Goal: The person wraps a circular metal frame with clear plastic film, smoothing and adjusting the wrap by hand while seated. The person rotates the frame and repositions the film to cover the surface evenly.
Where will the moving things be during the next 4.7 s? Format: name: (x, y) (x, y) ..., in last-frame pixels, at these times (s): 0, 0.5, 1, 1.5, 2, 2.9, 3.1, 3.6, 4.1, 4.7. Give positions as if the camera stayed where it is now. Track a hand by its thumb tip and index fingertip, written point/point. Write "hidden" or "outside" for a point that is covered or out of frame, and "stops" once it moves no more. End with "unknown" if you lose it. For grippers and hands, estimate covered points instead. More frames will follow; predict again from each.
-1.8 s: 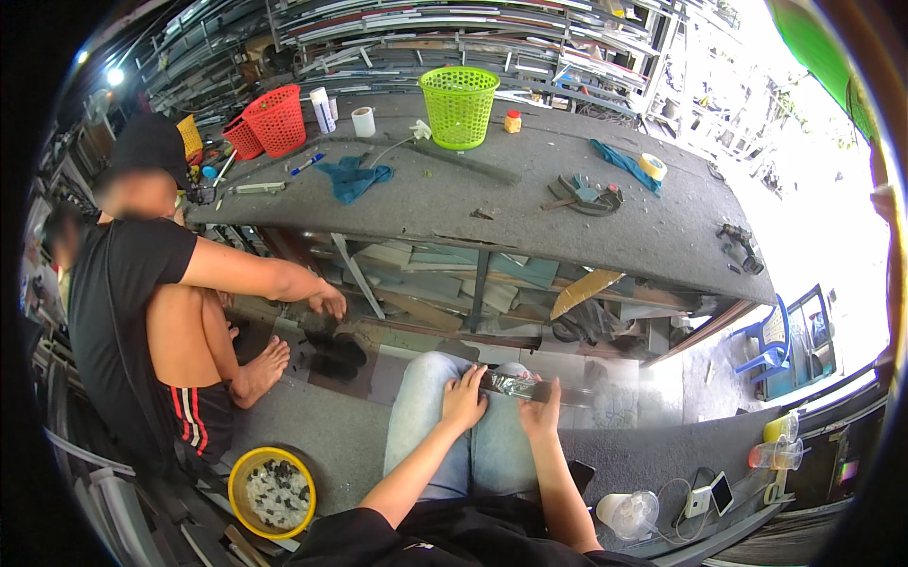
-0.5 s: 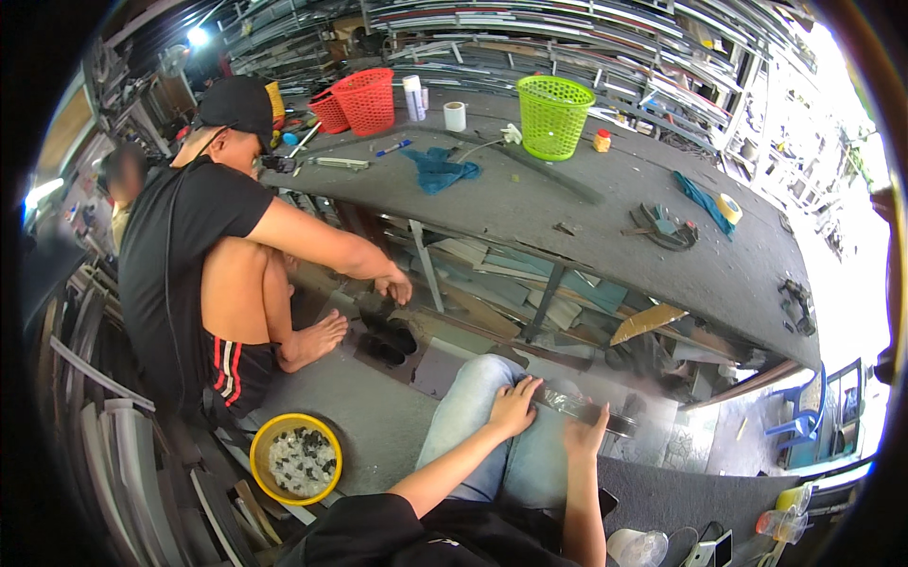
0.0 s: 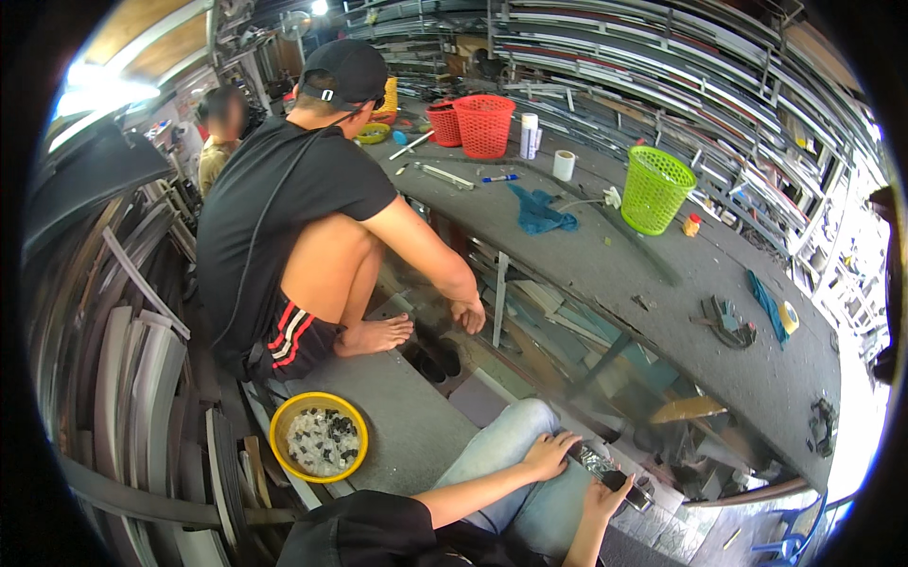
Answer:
circular metal frame wrapped in plastic film: (607, 472) (609, 442) (609, 424) (724, 280) (714, 259) stops
left hand: (564, 461)/(579, 435) (568, 451)/(580, 428) (540, 466)/(541, 464) (485, 422)/(470, 428) (477, 438)/(471, 436) (476, 434)/(465, 435) (475, 435)/(466, 437) (467, 405)/(460, 410) (460, 327)/(460, 328) (664, 349)/(666, 354)
right hand: (636, 476)/(619, 465) (653, 487)/(643, 476) (656, 495)/(645, 500) (669, 331)/(676, 322) (668, 352)/(663, 332) (656, 305)/(651, 295) (657, 306)/(652, 295) (666, 329)/(665, 314) (666, 345)/(665, 327) (675, 336)/(678, 333)

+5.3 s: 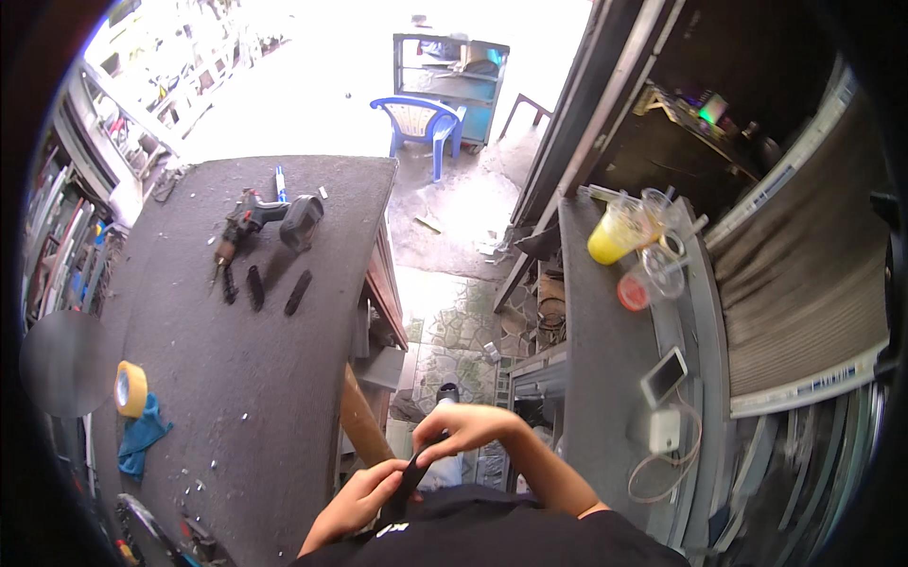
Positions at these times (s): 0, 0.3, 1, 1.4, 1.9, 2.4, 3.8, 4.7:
left hand: (400, 477)/(415, 475) (413, 401)/(394, 384) (337, 447)/(331, 466) (413, 389)/(423, 416) (390, 236)/(393, 250) (212, 171)/(211, 180) unknown
right hand: (421, 465)/(430, 460) (395, 377)/(397, 383) (400, 220)/(401, 242) (341, 186)/(339, 204) (349, 190)/(353, 194) (245, 191)/(250, 193) (112, 508)/(120, 510) unknown

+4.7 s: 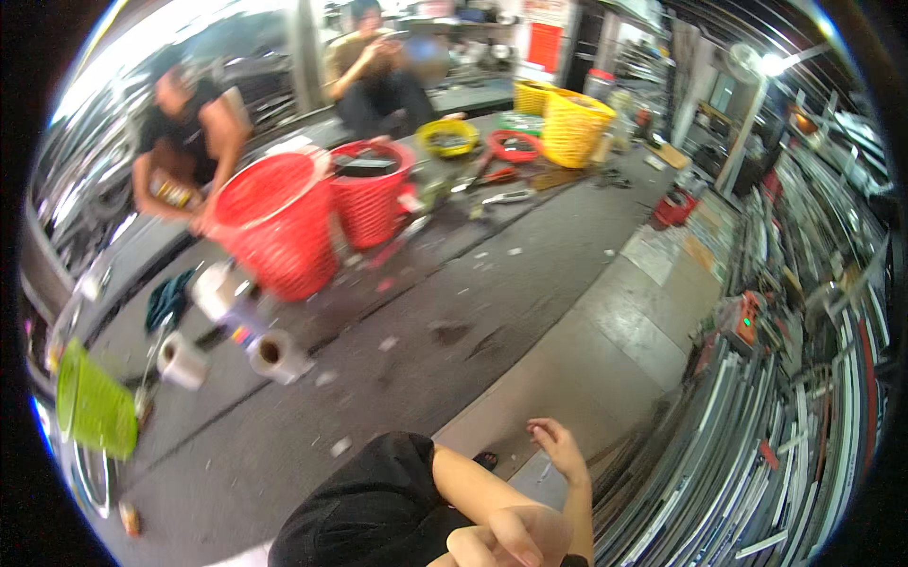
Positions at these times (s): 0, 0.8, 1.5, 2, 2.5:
black mobile phone: hidden (673, 136) (657, 136) (692, 159) (749, 186)
left hand: outside (672, 278)/(667, 280) (675, 162)/(670, 160) (691, 176)/(677, 176) (775, 213)/(774, 220)
right hand: (540, 431)/(532, 426) (711, 251)/(709, 255) (650, 151)/(652, 142) (696, 175)/(685, 164) (740, 191)/(739, 185)

